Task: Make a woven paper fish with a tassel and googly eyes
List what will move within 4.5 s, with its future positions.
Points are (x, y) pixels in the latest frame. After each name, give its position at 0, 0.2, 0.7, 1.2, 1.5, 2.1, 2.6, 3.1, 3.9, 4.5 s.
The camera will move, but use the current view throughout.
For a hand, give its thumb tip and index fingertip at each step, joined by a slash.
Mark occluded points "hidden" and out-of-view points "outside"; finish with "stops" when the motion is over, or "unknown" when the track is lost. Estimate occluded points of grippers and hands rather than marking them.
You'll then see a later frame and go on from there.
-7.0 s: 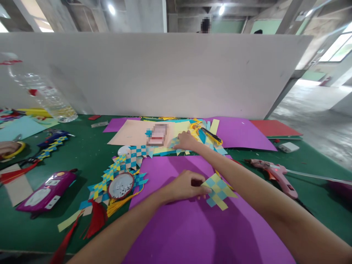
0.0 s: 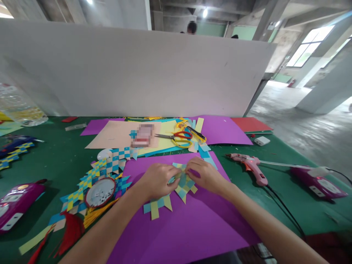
yellow and blue woven paper piece: (183, 177) (183, 177) (184, 177) (182, 176) (183, 177) (184, 176) (183, 176) (201, 161) (198, 173) (198, 174)
yellow and blue woven paper piece: (183, 186) (183, 186) (183, 186) (183, 186) (183, 186) (183, 186) (183, 186) (184, 187) (160, 172) (160, 172)
left hand: (180, 180)/(182, 175) (181, 179)/(179, 177) (180, 178)/(180, 174) (178, 170)/(177, 172) (179, 169)/(178, 171) (179, 170)/(179, 170) (178, 169)/(178, 171) (188, 185)/(187, 185) (195, 178)/(194, 175) (194, 177)/(193, 177)
right hand: (188, 171)/(186, 173) (188, 171)/(186, 173) (189, 170)/(188, 171) (185, 182)/(186, 177) (187, 171)/(187, 176) (187, 169)/(188, 174) (188, 177)/(187, 177) (208, 166)/(210, 173) (204, 186)/(201, 185) (243, 166)/(256, 169)

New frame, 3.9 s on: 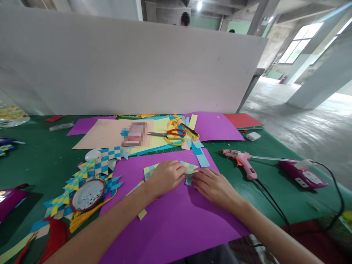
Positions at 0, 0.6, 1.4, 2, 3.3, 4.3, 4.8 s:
pink hot glue gun: (241, 159) (238, 157) (220, 176) (234, 171) (214, 176) (217, 177) (218, 177)
right hand: (196, 184)/(192, 183) (234, 162)/(246, 164) (220, 186)/(229, 180) (232, 179)/(242, 177) (214, 185)/(222, 179) (218, 188)/(227, 181) (219, 187)/(227, 180)

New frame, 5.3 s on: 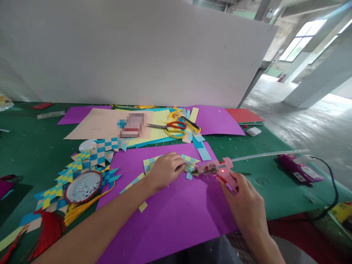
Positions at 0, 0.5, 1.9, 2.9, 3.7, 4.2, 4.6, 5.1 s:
pink hot glue gun: (220, 170) (218, 172) (227, 169) (225, 168) (240, 165) (232, 155) (229, 153) (227, 150)
left hand: (186, 165)/(184, 167) (186, 165)/(185, 168) (185, 165)/(184, 168) (186, 165)/(184, 168) (185, 170)/(187, 170) (190, 171)/(192, 171) (190, 172)/(195, 172) (188, 171)/(192, 167)
right hand: (223, 181)/(228, 175) (220, 181)/(225, 174) (228, 180)/(234, 174) (225, 180)/(231, 173) (238, 174)/(245, 174) (231, 161)/(238, 164) (229, 157)/(235, 160) (226, 153)/(234, 154)

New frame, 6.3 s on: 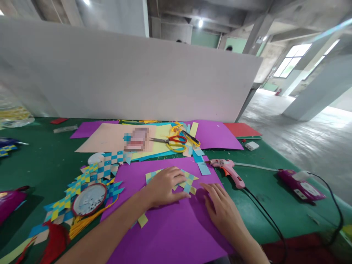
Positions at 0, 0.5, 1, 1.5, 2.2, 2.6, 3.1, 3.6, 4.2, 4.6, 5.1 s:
yellow and blue woven paper piece: (188, 182) (185, 184) (185, 184) (185, 184) (185, 182) (185, 175) (178, 169) (183, 161) (180, 166) stops
left hand: (191, 198)/(189, 181) (174, 173)/(175, 168) (174, 177)/(177, 171) (173, 173)/(174, 167) (182, 188)/(183, 169) (178, 174)/(179, 161) (171, 169)/(170, 153) (182, 180)/(176, 176) (180, 178)/(177, 178) (180, 179)/(177, 178) (177, 176)/(177, 173)

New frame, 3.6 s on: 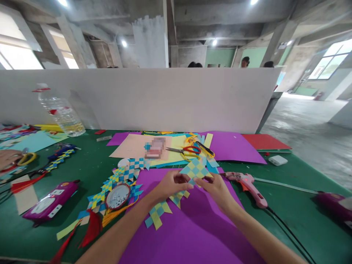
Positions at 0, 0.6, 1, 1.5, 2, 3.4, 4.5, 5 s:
yellow and blue woven paper piece: (196, 169) (193, 174) (193, 175) (191, 175) (190, 175) (190, 175) (190, 172) (189, 177)
right hand: (194, 177)/(197, 182) (191, 182)/(190, 182) (191, 182)/(192, 185) (189, 184)/(189, 186) (190, 184)/(192, 192) (190, 185)/(192, 193) (190, 184)/(190, 188) (190, 181)/(189, 184)

